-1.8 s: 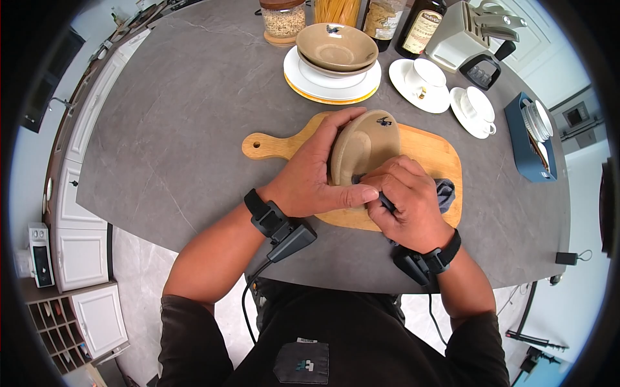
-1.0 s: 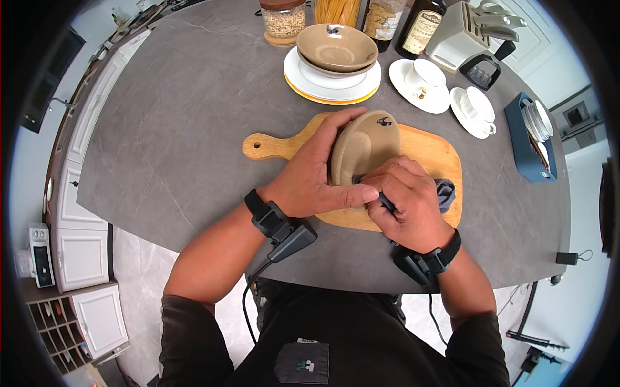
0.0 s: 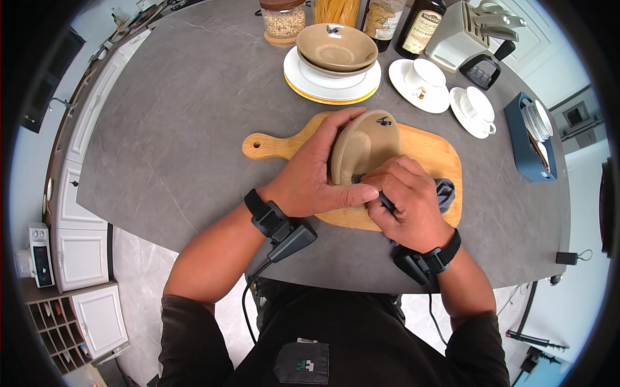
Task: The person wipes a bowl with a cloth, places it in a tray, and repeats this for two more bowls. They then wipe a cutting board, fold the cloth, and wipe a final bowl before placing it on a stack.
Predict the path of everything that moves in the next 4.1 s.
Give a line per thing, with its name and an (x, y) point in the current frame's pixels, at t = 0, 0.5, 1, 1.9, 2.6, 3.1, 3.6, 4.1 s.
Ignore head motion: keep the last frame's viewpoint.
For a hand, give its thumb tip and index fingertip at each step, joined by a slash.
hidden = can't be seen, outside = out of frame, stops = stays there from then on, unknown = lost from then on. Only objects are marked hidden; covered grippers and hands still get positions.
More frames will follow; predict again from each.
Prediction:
blue-grey cloth: (418, 194) (418, 195) (419, 194) (419, 195) (419, 188) (419, 190) (406, 184) (409, 182)
right hand: (377, 198)/(371, 189) (377, 198)/(371, 189) (377, 198)/(371, 189) (378, 188)/(375, 180) (387, 173)/(384, 165) (382, 181)/(378, 175) (380, 172)/(377, 162) (361, 184)/(356, 173)

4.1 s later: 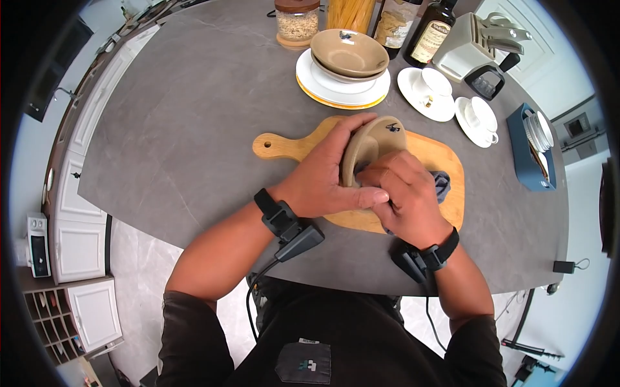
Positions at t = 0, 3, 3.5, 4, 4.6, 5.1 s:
blue-grey cloth: (417, 187) hidden hidden hidden (425, 196) (424, 197)

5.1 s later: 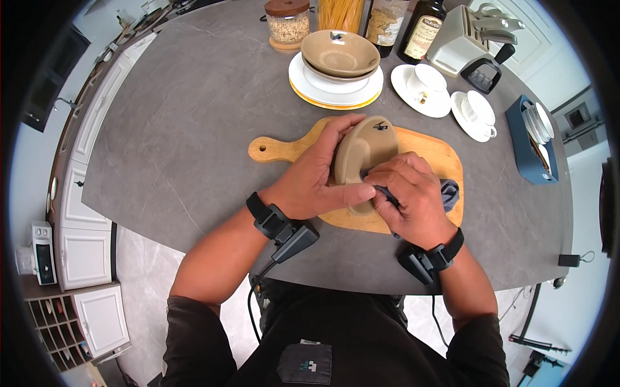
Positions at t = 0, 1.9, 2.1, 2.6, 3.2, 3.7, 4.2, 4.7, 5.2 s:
blue-grey cloth: (418, 194) hidden (418, 196) (418, 194) (418, 191) (420, 173) (419, 195) stops
left hand: (373, 196)/(361, 116) (377, 200)/(362, 117) (377, 203)/(363, 119) (375, 202)/(364, 120) (374, 201)/(365, 120) (374, 202)/(366, 124) (377, 207)/(369, 124) (377, 210)/(359, 115) (377, 204)/(361, 118)

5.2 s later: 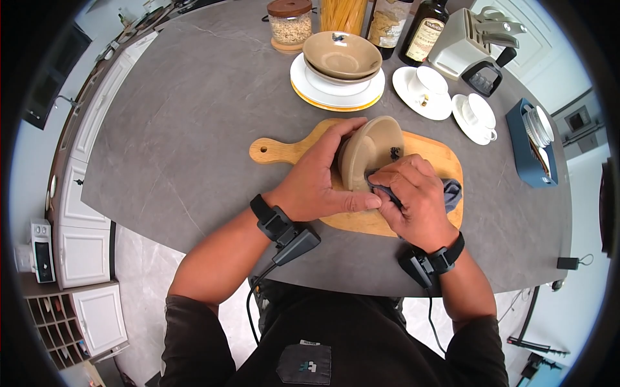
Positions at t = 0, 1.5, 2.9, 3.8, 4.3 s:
left hand: (378, 206)/(363, 120) (378, 210)/(363, 122) (377, 206)/(357, 120) (378, 214)/(360, 119) (376, 219)/(362, 122)
right hand: (382, 192)/(378, 181) (380, 195)/(375, 186) (388, 202)/(373, 188) (391, 197)/(379, 185) (387, 207)/(375, 195)

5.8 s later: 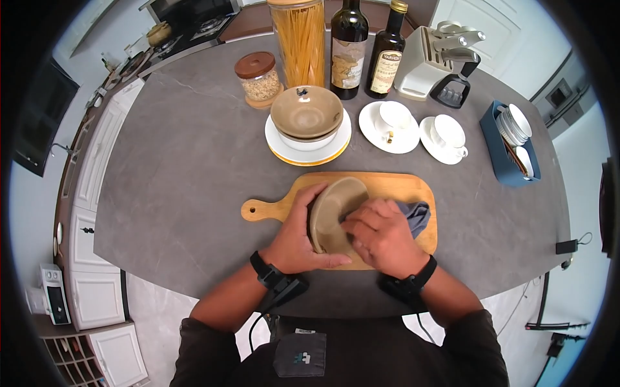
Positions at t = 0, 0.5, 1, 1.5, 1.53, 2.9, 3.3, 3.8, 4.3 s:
tan ceramic bowl: (338, 216) (338, 216) (340, 217) (333, 205) (332, 204) (365, 213) (364, 218) (362, 206) (360, 216)
blue-grey cloth: (403, 219) (398, 221) (398, 225) (402, 215) (403, 215) (406, 220) (395, 209) (409, 213) (389, 216)
left hand: (346, 265)/(323, 184) (347, 266)/(324, 185) (349, 265)/(325, 185) (321, 217)/(313, 175) (317, 213)/(310, 176) (344, 244)/(347, 233) stops
right hand: (358, 239)/(350, 226) (360, 243)/(349, 233) (356, 245)/(345, 233) (382, 210)/(375, 202) (382, 209)/(376, 200) (362, 254)/(350, 241) (391, 198)/(389, 176) (362, 245)/(348, 233) (390, 197)/(380, 172)

